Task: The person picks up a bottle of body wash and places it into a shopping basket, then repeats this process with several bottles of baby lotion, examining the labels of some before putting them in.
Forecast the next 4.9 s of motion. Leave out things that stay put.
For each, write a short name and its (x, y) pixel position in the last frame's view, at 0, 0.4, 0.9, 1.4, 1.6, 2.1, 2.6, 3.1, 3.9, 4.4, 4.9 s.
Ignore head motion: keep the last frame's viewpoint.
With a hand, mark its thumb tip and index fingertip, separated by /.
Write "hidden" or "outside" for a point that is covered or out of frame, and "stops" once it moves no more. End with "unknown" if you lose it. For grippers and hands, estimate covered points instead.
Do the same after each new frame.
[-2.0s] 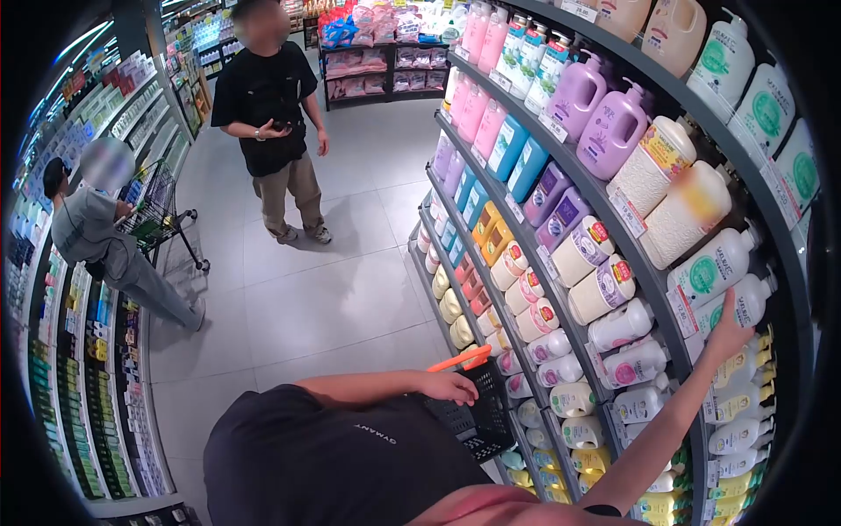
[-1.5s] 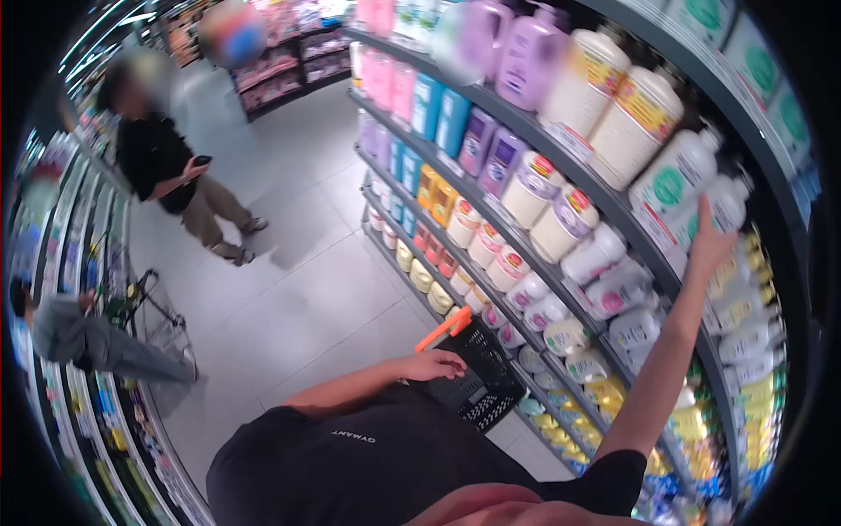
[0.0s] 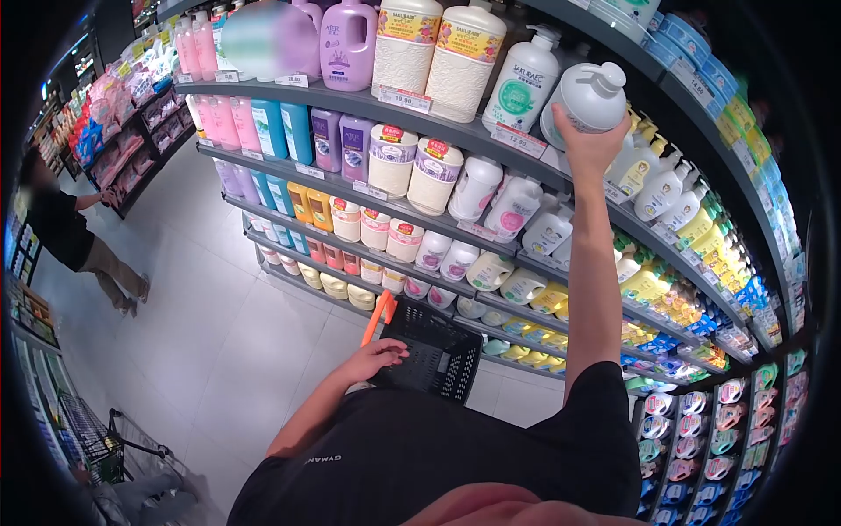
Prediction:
large white body wash pump bottle with green label: (586, 103) (558, 190) (488, 288) (452, 351) (443, 341) (417, 322) (410, 319) (454, 357) stops
black shopping basket with orange handle: (431, 351) (431, 351) (431, 351) (431, 351) (431, 351) (431, 351) (431, 351) (431, 351) (437, 350) (455, 359) (469, 362)
left hand: (395, 355)/(406, 346) (409, 334)/(422, 314) (411, 323)/(440, 317) (427, 360)/(436, 369) (413, 355)/(427, 369) (398, 384)/(409, 396) (396, 395)/(403, 404) (387, 389)/(396, 397) (368, 357)/(360, 344) (394, 360)/(386, 351) (410, 366)/(400, 355)
right hand: (556, 107)/(611, 100) (539, 224)/(577, 172) (439, 343)/(471, 303) (455, 375)/(447, 379) (452, 369)/(443, 373) (422, 350)/(416, 350) (408, 344)/(404, 344) (421, 353)/(414, 354) (496, 422)/(490, 430) (495, 433)/(488, 438) (511, 423)/(506, 426)

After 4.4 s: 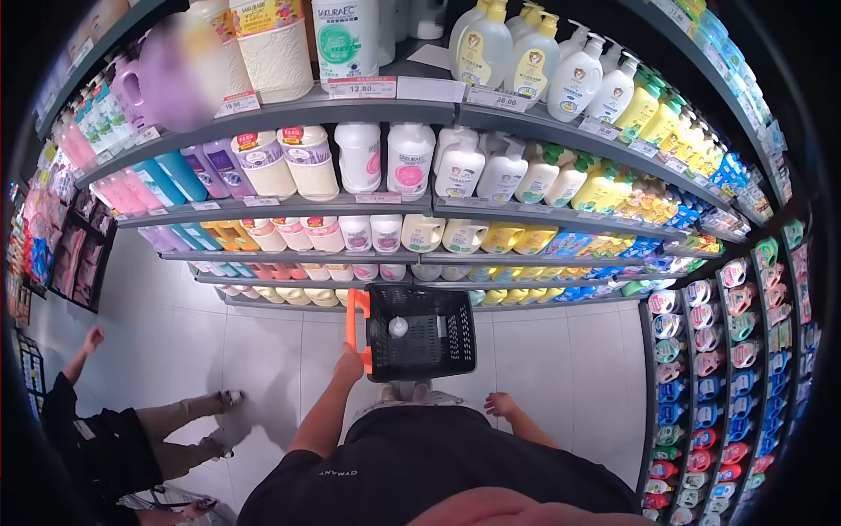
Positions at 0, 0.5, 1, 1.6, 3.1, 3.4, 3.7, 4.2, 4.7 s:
black shopping basket with orange handle: (419, 333) (435, 332) (443, 332) (442, 332) (440, 332) stops
left hand: (356, 356)/(346, 349) (372, 357)/(359, 349) (394, 357)/(362, 349) (402, 362)/(373, 352) (403, 373)/(372, 354) (399, 373)/(370, 354) (400, 368)/(376, 351) (394, 377)/(383, 365) (402, 359)/(403, 345)
right hand: (488, 395)/(484, 401) (503, 379)/(500, 383) (530, 367)/(528, 369) (506, 364)/(502, 363) (508, 380)/(506, 380) (503, 363)/(502, 365) (506, 218)/(504, 211) (454, 50)/(492, 36) (460, 61)/(476, 39)

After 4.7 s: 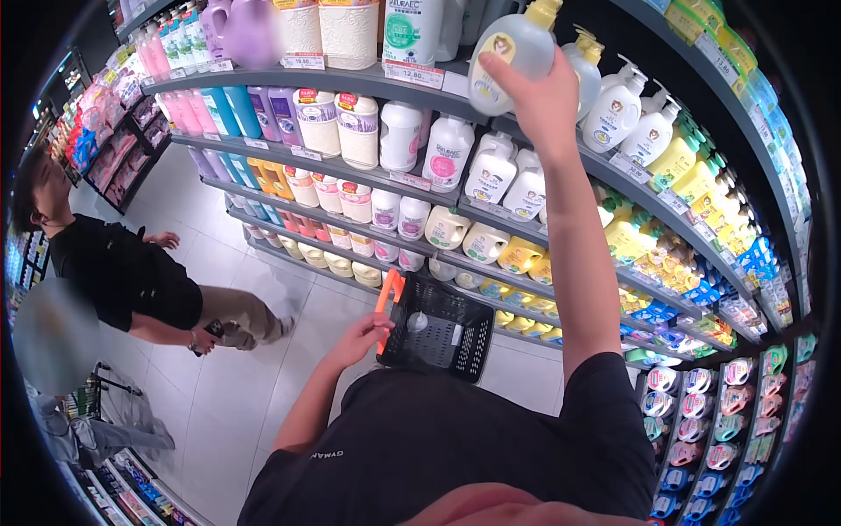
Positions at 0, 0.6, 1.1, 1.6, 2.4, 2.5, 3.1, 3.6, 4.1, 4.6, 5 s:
translucent baby lotion bottle with yellow pump: (510, 62) (435, 336) (446, 338) (440, 325) (433, 331) (446, 332) stops
black shopping basket with orange handle: (438, 329) (438, 329) (438, 329) (438, 329) (438, 329) (438, 329) (441, 325) (447, 335) (464, 338) stops
left hand: (383, 330)/(389, 318) (426, 345)/(431, 329) (421, 358)/(417, 348) (422, 386)/(426, 384) (397, 380)/(398, 376) (394, 381)/(395, 377) (389, 333)/(380, 315) (390, 332)/(378, 307) (406, 340)/(391, 315) (486, 222)/(480, 214) (594, 107)/(559, 55)
right hand: (485, 61)/(511, 48) (466, 312)/(467, 303) (452, 329)/(458, 329) (439, 317)/(443, 319) (429, 321)/(430, 329) (429, 322)/(431, 330) (479, 367)/(474, 371) (510, 401)/(503, 402) (537, 382)/(531, 385) (559, 392)/(553, 394) (553, 397)/(547, 397)

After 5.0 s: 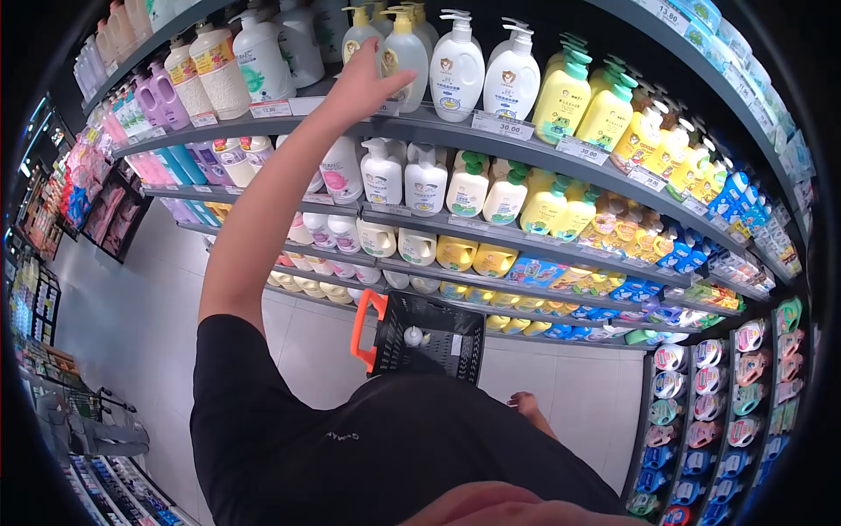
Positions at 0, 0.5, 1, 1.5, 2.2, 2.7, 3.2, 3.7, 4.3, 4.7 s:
translucent baby lotion bottle with yellow pump: (405, 63) (405, 64) (381, 58) (417, 324) (433, 359) (447, 354) (439, 351) stops
left hand: (413, 75)/(372, 41) (430, 77)/(377, 44) (409, 74)/(350, 37) (411, 342)/(417, 301) (416, 370)/(413, 347) (418, 395)/(420, 385) (411, 398)/(416, 392) (408, 396)/(415, 389) (363, 366)/(351, 337) (363, 362)/(349, 335)
right hand: (516, 396)/(511, 397) (501, 420)/(498, 420) (493, 409)/(494, 408) (446, 344)/(444, 323) (435, 343)/(441, 342) (440, 344)/(449, 345) (434, 344)/(440, 345) (432, 350)/(436, 350) (465, 385)/(468, 386) (475, 398)/(474, 400)

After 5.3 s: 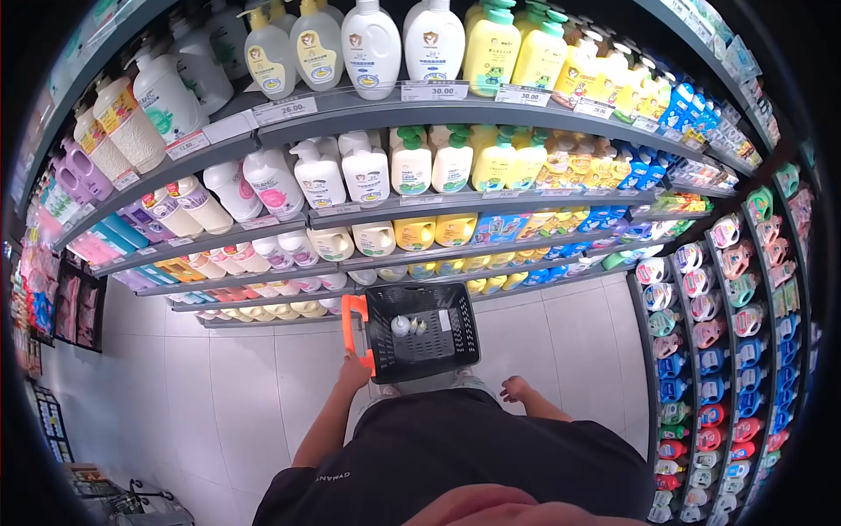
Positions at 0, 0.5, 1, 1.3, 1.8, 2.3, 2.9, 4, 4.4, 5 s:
white baby lotion pump bottle: (371, 51) (371, 51) (371, 51) (371, 51) (371, 46) (360, 21) (448, 288) (452, 325) (447, 324) (440, 321)
left hand: (367, 369)/(343, 348) (384, 364)/(354, 348) (382, 349)/(367, 338) (352, 169)/(328, 144) (402, 49)/(339, 23) (409, 31)/(335, 5) (469, 290)/(448, 257) (450, 374)/(445, 363) (451, 382)/(451, 374) (452, 385)/(452, 376)
right hand: (502, 384)/(502, 385) (527, 372)/(526, 371) (537, 353)/(534, 355) (536, 359)/(534, 360) (529, 362)/(525, 360) (525, 383)/(524, 379) (506, 304)/(501, 304) (456, 326)/(462, 323) (448, 326)/(453, 321) (438, 325)/(449, 322)

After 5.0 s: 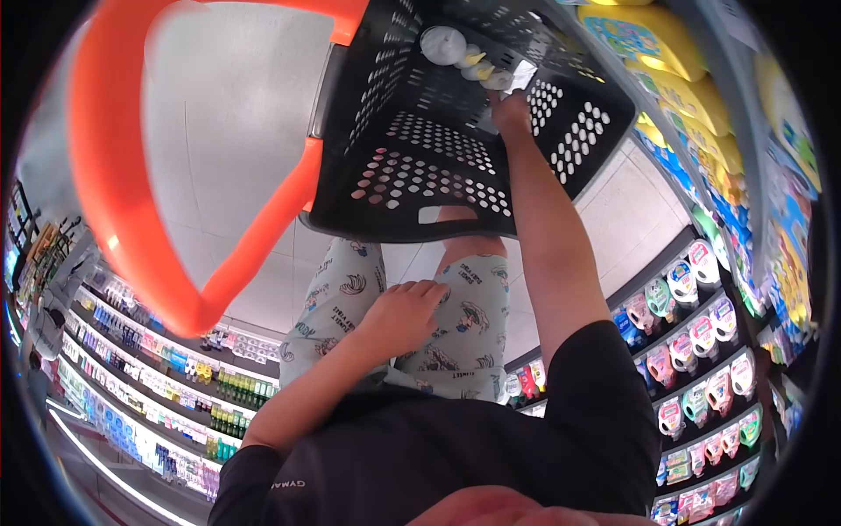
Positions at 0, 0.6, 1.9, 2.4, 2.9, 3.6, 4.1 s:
white baby lotion pump bottle: hidden hidden hidden hidden hidden (495, 470) (507, 306)
left hand: (429, 317)/(442, 288) outside outside unknown
right hand: (490, 91)/(513, 97) (550, 353)/(545, 329) unknown

